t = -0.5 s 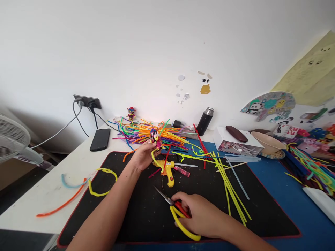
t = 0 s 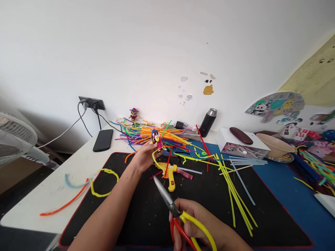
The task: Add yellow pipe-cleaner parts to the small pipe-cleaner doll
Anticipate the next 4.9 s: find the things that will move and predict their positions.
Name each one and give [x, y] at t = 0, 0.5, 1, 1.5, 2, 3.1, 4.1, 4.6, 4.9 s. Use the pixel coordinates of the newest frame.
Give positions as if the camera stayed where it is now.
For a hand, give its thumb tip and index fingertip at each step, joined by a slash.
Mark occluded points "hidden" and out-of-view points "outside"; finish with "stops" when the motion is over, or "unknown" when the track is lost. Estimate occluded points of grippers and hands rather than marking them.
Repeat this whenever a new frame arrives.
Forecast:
small pipe-cleaner doll with long yellow strand: [157, 139] [155, 139] [149, 137] [148, 137] [149, 137] [150, 137] [153, 139] stops
scissors with red and yellow handles: [177, 213] [189, 190] [174, 177] [166, 170] [163, 163] [165, 162] hidden hidden hidden
left hand: [158, 145]/[157, 141] [155, 144]/[157, 138] [150, 142]/[152, 132] [150, 142]/[150, 133] [148, 143]/[152, 135] [152, 142]/[155, 133] [153, 144]/[159, 141] [154, 144]/[158, 141] [155, 142]/[157, 137]
right hand: [186, 231]/[171, 221] [192, 189]/[177, 194] [179, 171]/[163, 186] [170, 163]/[155, 179] [168, 157]/[155, 175] [167, 158]/[159, 177] unknown

